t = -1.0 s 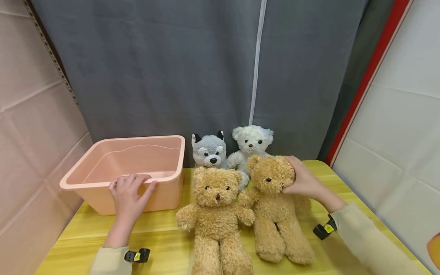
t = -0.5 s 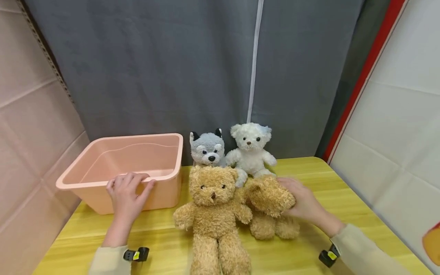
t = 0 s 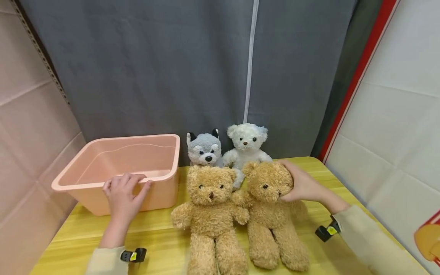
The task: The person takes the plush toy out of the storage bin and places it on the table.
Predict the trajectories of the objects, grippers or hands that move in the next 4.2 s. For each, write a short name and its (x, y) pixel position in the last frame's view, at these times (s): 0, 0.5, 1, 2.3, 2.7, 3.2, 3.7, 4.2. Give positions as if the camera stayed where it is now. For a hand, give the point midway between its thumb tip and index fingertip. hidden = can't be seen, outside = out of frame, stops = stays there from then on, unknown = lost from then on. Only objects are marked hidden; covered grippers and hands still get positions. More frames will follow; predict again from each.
brown teddy bear: (270, 212) (272, 211) (268, 212) (271, 205) (270, 206) (268, 203) (268, 203) (273, 201)
right hand: (277, 182) (284, 164) (272, 171) (289, 159) (282, 163) (268, 164) (278, 158) (291, 161)

